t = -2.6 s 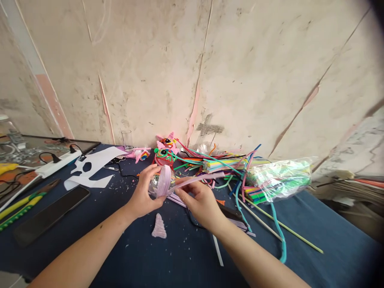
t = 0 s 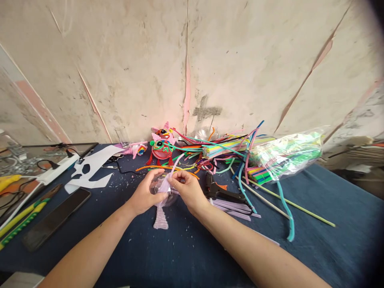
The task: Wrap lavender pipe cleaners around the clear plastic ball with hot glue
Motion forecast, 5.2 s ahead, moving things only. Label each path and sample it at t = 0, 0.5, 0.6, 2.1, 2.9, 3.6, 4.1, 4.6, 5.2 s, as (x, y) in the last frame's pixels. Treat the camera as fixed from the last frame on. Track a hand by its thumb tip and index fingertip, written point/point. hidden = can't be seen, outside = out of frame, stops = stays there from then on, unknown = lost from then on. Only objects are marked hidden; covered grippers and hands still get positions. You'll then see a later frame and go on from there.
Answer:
left hand: (166, 193)/(164, 172) (166, 191)/(165, 172) (165, 188)/(164, 172) (152, 173)/(156, 173) (163, 192)/(163, 173) (164, 195)/(164, 175) (164, 196)/(164, 175) (162, 189)/(164, 175) (163, 191)/(163, 175)
right hand: (166, 178)/(172, 179) (167, 185)/(171, 173) (167, 185)/(170, 173) (169, 177)/(173, 171) (166, 180)/(168, 174) (167, 185)/(169, 175) (169, 183)/(172, 178) (169, 182)/(172, 179) (172, 180)/(173, 176)

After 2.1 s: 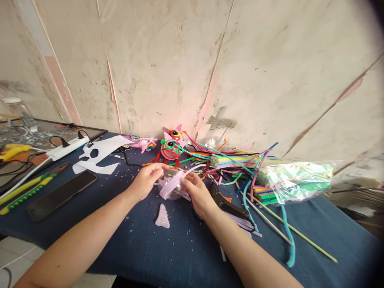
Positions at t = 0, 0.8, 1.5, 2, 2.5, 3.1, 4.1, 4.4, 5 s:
clear plastic ball wrapped with lavender pipe cleaners: (171, 184) (170, 186) (170, 187) (172, 188) (172, 188) (173, 188) (163, 166) (164, 166) (166, 171)
black hot glue gun: (223, 202) (223, 202) (223, 202) (223, 202) (223, 202) (223, 202) (223, 202) (223, 202) (223, 193)
left hand: (164, 169)/(167, 170) (173, 191)/(174, 171) (173, 193)/(175, 174) (173, 194)/(175, 174) (172, 187)/(175, 173) (172, 190)/(173, 174) (156, 166)/(154, 151) (155, 164)/(156, 150) (160, 174)/(159, 154)
right hand: (180, 177)/(183, 172) (178, 180)/(178, 174) (177, 184)/(179, 175) (181, 183)/(183, 178) (181, 182)/(183, 179) (186, 180)/(186, 177) (209, 166)/(209, 162) (228, 181)/(224, 180) (229, 203)/(221, 190)

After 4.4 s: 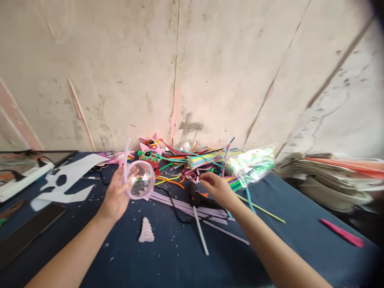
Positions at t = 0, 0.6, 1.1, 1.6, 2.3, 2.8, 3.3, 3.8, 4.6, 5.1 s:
clear plastic ball wrapped with lavender pipe cleaners: (140, 179) (142, 184) (141, 183) (147, 182) (148, 183) (149, 183) (150, 184) (151, 184) (151, 185) (145, 179)
black hot glue gun: (200, 198) (198, 192) (176, 191) (182, 194) (183, 194) (184, 194) (186, 192) (187, 190) (189, 190) (195, 182)
left hand: (130, 180)/(130, 165) (135, 189)/(134, 169) (142, 194)/(132, 168) (147, 194)/(139, 167) (148, 195)/(140, 168) (149, 196)/(142, 168) (149, 197)/(141, 168) (149, 197)/(142, 169) (149, 198)/(143, 169) (141, 190)/(135, 166)
right hand: (200, 180)/(198, 180) (206, 200)/(198, 189) (175, 196)/(174, 199) (176, 202)/(175, 201) (175, 202)/(176, 202) (177, 201)/(178, 201) (178, 199)/(179, 199) (179, 197)/(180, 197) (180, 194)/(182, 197) (193, 188)/(193, 185)

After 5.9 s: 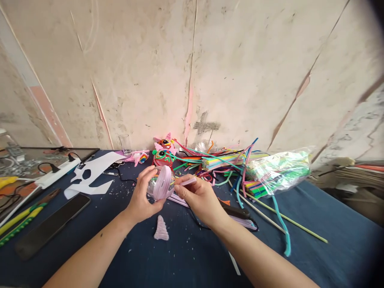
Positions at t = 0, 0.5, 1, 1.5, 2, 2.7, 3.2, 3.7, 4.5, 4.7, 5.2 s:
clear plastic ball wrapped with lavender pipe cleaners: (161, 183) (163, 184) (166, 187) (168, 188) (168, 190) (170, 193) (167, 195) stops
left hand: (161, 195)/(158, 171) (161, 197)/(159, 172) (163, 201)/(161, 175) (167, 202)/(163, 175) (164, 195)/(162, 174) (165, 192)/(167, 177) (168, 198)/(164, 180) (166, 198)/(163, 181) (163, 189)/(162, 178) (160, 187)/(160, 177) (164, 190)/(164, 177)
right hand: (173, 187)/(174, 185) (176, 177)/(178, 181) (177, 176)/(179, 180) (178, 177)/(180, 179) (177, 177)/(179, 181) (176, 177)/(178, 182) (173, 181)/(174, 186) (172, 183)/(172, 187) (169, 191)/(171, 182) (170, 190)/(172, 182) (171, 188)/(173, 182)

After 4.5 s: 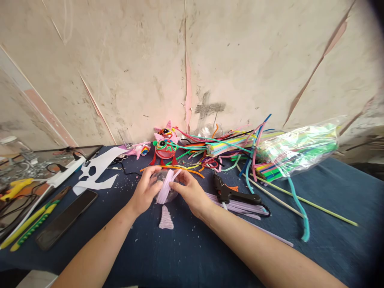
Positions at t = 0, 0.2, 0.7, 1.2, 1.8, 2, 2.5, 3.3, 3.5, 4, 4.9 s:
left hand: (162, 182)/(161, 170) (159, 179)/(159, 169) (163, 182)/(163, 169) (168, 190)/(164, 171) (167, 191)/(163, 170) (167, 191)/(163, 169) (165, 193)/(164, 170) (165, 189)/(161, 168) (166, 192)/(162, 169) (169, 192)/(163, 168) (163, 185)/(164, 166)
right hand: (169, 183)/(171, 174) (170, 182)/(172, 173) (171, 180)/(173, 173) (168, 185)/(172, 173) (175, 174)/(175, 179) (171, 180)/(176, 187) (174, 179)/(177, 184) (172, 181)/(176, 171) stops

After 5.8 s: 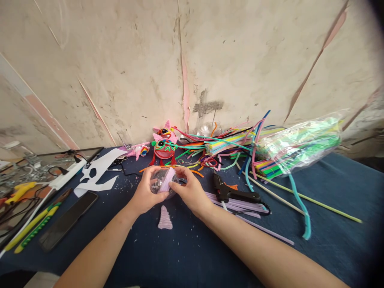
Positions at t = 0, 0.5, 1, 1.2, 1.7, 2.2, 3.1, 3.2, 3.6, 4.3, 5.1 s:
clear plastic ball wrapped with lavender pipe cleaners: (165, 181) (164, 181) (163, 179) (163, 180) (163, 180) (158, 176) (156, 177) (156, 176) stops
black hot glue gun: (227, 192) (227, 192) (227, 192) (227, 192) (227, 192) (227, 192) (215, 175) (197, 175) (197, 191) (195, 194) (193, 196)
left hand: (166, 192)/(161, 170) (167, 189)/(160, 170) (165, 190)/(160, 165) (166, 191)/(160, 166) (166, 190)/(160, 166) (158, 183)/(151, 161) (154, 189)/(147, 161) (154, 188)/(147, 161) (155, 187)/(145, 160) (158, 190)/(146, 162) (158, 191)/(146, 162)
right hand: (171, 183)/(173, 170) (170, 181)/(173, 171) (172, 179)/(171, 170) (171, 183)/(171, 172) (171, 179)/(172, 169) (231, 155)/(226, 156) (209, 180)/(200, 188) (193, 183)/(187, 192) (191, 197)/(195, 203) (189, 200)/(196, 204) (189, 199)/(198, 205)

